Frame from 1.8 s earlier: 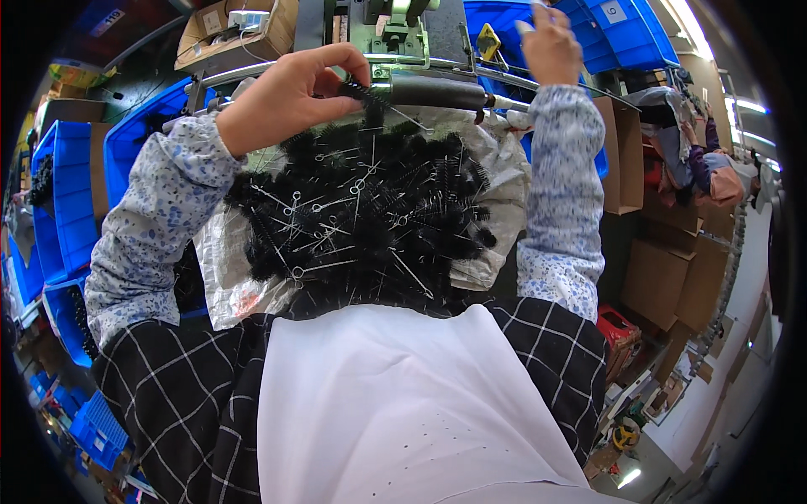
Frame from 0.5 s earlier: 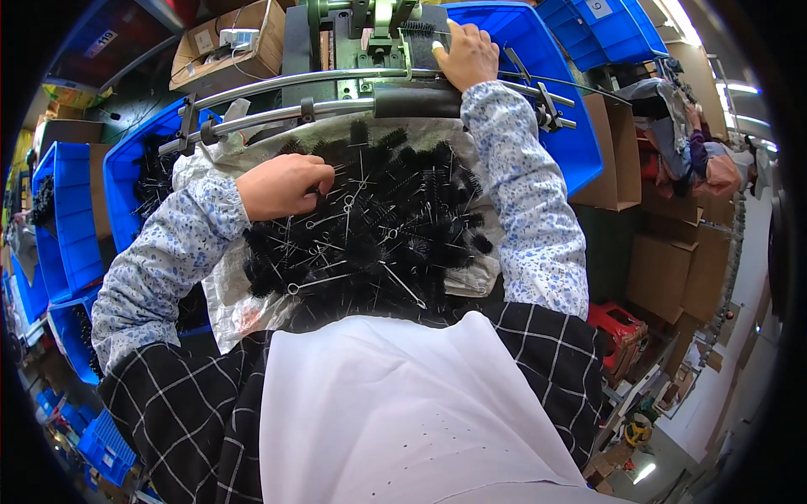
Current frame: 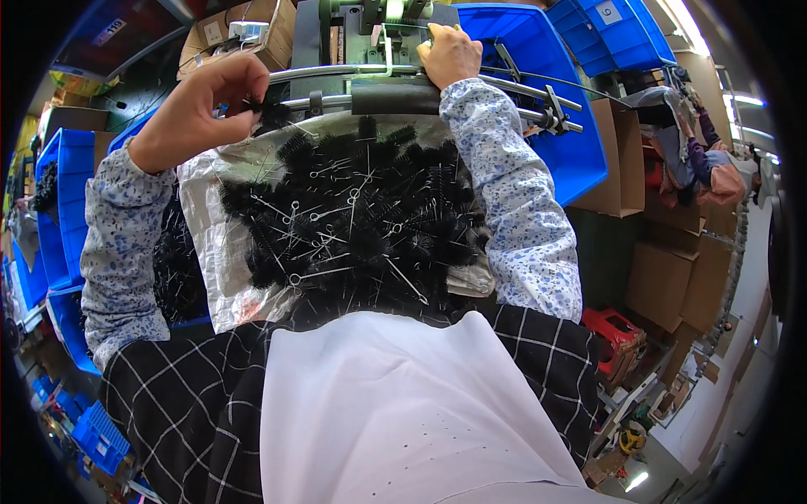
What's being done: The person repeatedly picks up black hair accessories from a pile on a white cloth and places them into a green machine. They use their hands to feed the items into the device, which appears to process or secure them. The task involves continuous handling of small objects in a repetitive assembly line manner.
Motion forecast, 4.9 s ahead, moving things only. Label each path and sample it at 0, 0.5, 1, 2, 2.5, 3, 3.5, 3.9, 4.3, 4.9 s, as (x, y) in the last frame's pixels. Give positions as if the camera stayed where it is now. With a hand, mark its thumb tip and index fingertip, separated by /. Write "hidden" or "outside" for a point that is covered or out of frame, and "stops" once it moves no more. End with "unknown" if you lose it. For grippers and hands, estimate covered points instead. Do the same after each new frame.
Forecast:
sliding machine carriage with black grip: (396, 97) (406, 97) (426, 103) (426, 103) (425, 101) (376, 93) (429, 99) stops
black wire-handled brush: (406, 24) (422, 26) (519, 20) hidden hidden hidden hidden hidden hidden hidden
black wire-handled brush: (275, 116) (314, 105) (353, 107) (429, 31) (432, 30) (433, 30) (433, 29) hidden hidden hidden
black wire-handled brush: hidden hidden hidden hidden (311, 140) (332, 120) (357, 98) (387, 91) (435, 32) (428, 27)
left hand: (243, 123)/(259, 98) (284, 116)/(289, 96) (344, 121)/(349, 101) (328, 158)/(349, 141) (315, 152)/(312, 130) (328, 115)/(328, 105) (326, 106)/(341, 83) (370, 92)/(392, 70) (367, 126)/(391, 99) (369, 160)/(378, 137)
right hand: (424, 41)/(432, 35) (434, 43)/(443, 35) (514, 28)/(514, 21) (441, 37)/(434, 25) (447, 50)/(457, 31) (406, 38)/(416, 33) (460, 33)/(460, 27) (453, 51)/(451, 35) (441, 47)/(437, 30) (437, 35)/(433, 23)

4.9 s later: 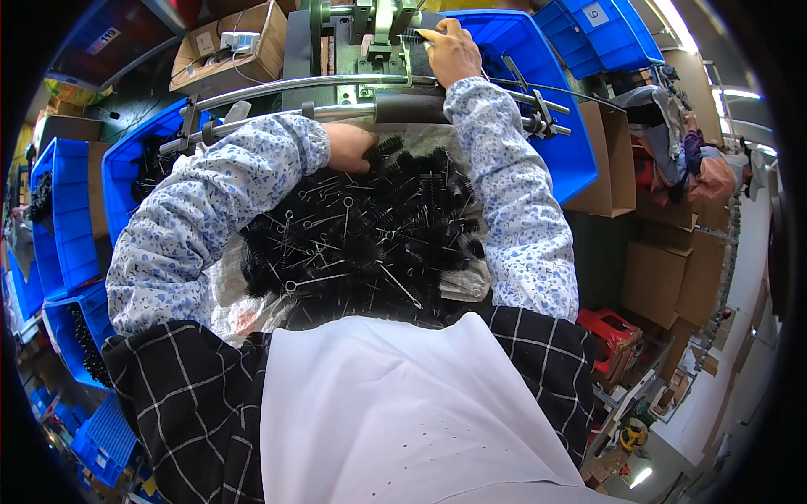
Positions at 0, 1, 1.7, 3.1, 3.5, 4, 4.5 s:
sliding machine carriage with black grip: (415, 107) (387, 104) (412, 110) (412, 110) (413, 106) (386, 103) (416, 108)
black wire-handled brush: (417, 35) (394, 34) hidden hidden hidden hidden hidden
black wire-handled brush: hidden (335, 126) (367, 106) (410, 33) (418, 35) (393, 33) hidden
black wire-handled brush: hidden hidden hidden (348, 209) (339, 178) (338, 140) (363, 135)
left hand: (363, 167)/(371, 144) (336, 141)/(349, 120) (362, 116)/(373, 95) (351, 223)/(348, 210) (324, 166)/(330, 160) (313, 115)/(320, 107) (337, 105)/(340, 97)
right hand: (426, 44)/(423, 31) (414, 48)/(422, 43) (454, 50)/(450, 38) (420, 39)/(411, 27) (432, 55)/(441, 39) (411, 50)/(420, 45) (479, 42)/(485, 37)

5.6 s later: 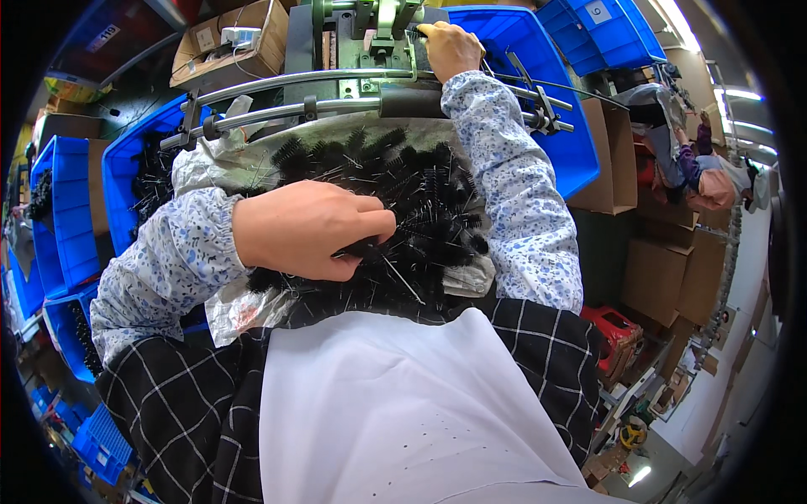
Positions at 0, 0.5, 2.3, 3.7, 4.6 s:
sliding machine carriage with black grip: (417, 101) (422, 105) (423, 107) (372, 99) (419, 103)
black wire-handled brush: (363, 248) (338, 188) (427, 38) hidden hidden
black wire-handled brush: hidden hidden hidden (386, 204) (389, 99)
left hand: (352, 262)/(375, 237) (328, 212)/(355, 179) (362, 192)/(391, 161) (358, 222)/(384, 187) (375, 112)/(381, 84)
right hand: (428, 37)/(421, 28) (441, 50)/(452, 32) (436, 55)/(429, 43) (400, 43)/(409, 38) (448, 61)/(436, 48)

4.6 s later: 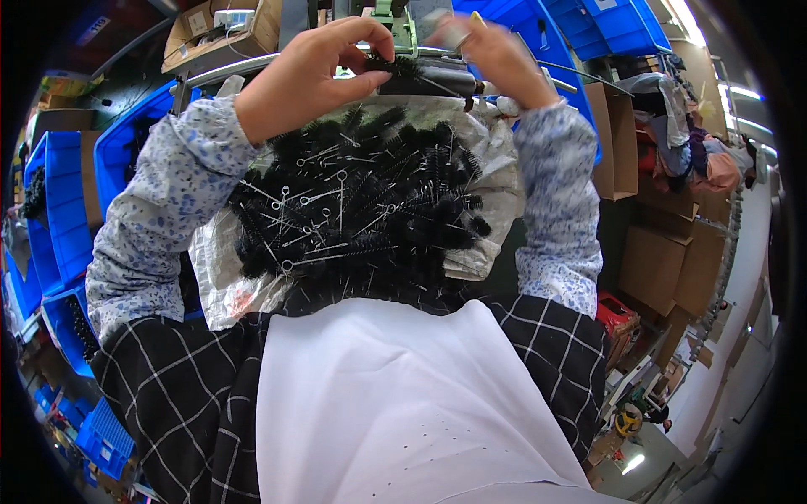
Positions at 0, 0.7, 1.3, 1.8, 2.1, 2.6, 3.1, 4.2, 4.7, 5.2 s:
sliding machine carriage with black grip: (431, 81) (431, 81) (425, 78) (390, 68) (425, 78) (432, 82) (432, 82) (428, 80) (384, 73) (432, 79)
black wire-handled brush: (400, 69) (428, 9) (430, 10) (433, 10) (434, 11) hidden hidden hidden hidden hidden
black wire-handled brush: hidden (370, 178) (337, 141) (355, 107) (341, 101) (370, 78) (439, 10) stops
black wire-handled brush: hidden hidden hidden hidden hidden hidden hidden (344, 111) (360, 88) (365, 79)
left hand: (384, 82)/(392, 54) (368, 202)/(378, 177) (335, 163)/(352, 141) (346, 130)/(364, 102) (325, 111)/(343, 83) (366, 92)/(380, 67) (387, 148)/(389, 117) (345, 134)/(352, 104) (358, 109)/(363, 79) (330, 82)/(344, 63)
right hand: (460, 37)/(448, 23) (442, 17)/(437, 4) (445, 29)/(458, 11) (408, 23)/(418, 15) (446, 29)/(455, 20) (517, 16)/(518, 11) (449, 24)/(448, 16) (451, 31)/(461, 12) (411, 20)/(421, 15) (462, 16)/(466, 8)

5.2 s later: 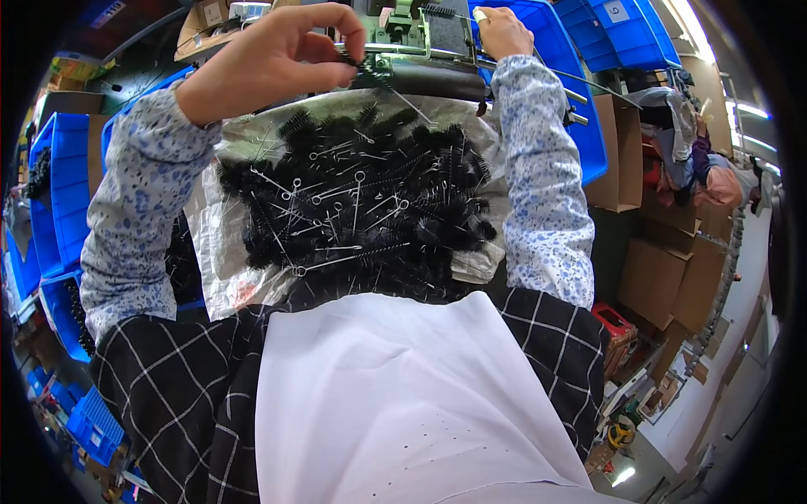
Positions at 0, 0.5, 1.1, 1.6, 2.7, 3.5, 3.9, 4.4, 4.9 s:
sliding machine carriage with black grip: (436, 79) (431, 77) (431, 77) (427, 77) (439, 82) (432, 79) (432, 79) (435, 79) (387, 70)
black wire-handled brush: (373, 76) (409, 68) (431, 8) (432, 6) (442, 13) hidden hidden hidden hidden
black wire-handled brush: hidden hidden (391, 183) (377, 166) (376, 66) (447, 11) (434, 9) stops
black wire-handled brush: hidden hidden hidden hidden hidden hidden hidden (371, 172) (371, 116)
left hand: (336, 77)/(351, 58) (393, 68)/(398, 51) (375, 198)/(395, 171) (359, 174)/(384, 147) (362, 90)/(383, 60) (364, 157)/(363, 139) (355, 197)/(372, 162) (351, 187)/(375, 156) (361, 130)/(381, 110)
right hand: (468, 16)/(472, 8) (430, 61)/(414, 54) (450, 11)/(444, 1) (449, 20)/(460, 5) (466, 17)/(466, 14) (456, 23)/(451, 7) (448, 16)/(442, 0) (457, 27)/(469, 10) (417, 21)/(427, 11)

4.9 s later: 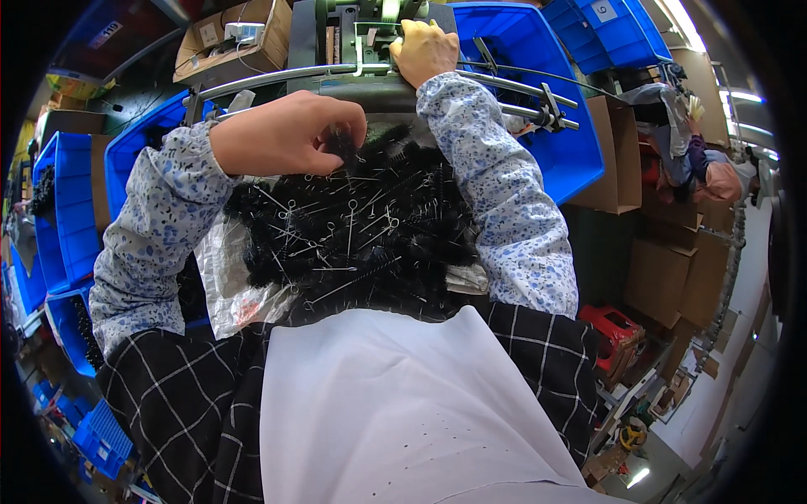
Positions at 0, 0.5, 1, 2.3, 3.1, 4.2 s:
sliding machine carriage with black grip: (369, 93) (420, 97) (414, 102) (410, 98) (399, 95) (410, 103)
black wire-handled brush: (344, 147) (346, 109) (367, 78) (415, 27) (405, 25) hidden
black wire-handled brush: hidden hidden hidden (342, 171) (319, 118) (365, 64)
left hand: (335, 161)/(354, 140) (328, 112)/(347, 93) (362, 91)/(373, 65) (334, 183)/(345, 157) (302, 124)/(318, 105) (351, 95)/(359, 63)
right hand: (397, 42)/(406, 30) (454, 32)/(457, 29) (385, 92)/(371, 84) (429, 43)/(441, 19) (420, 43)/(430, 36) (386, 75)/(385, 61)

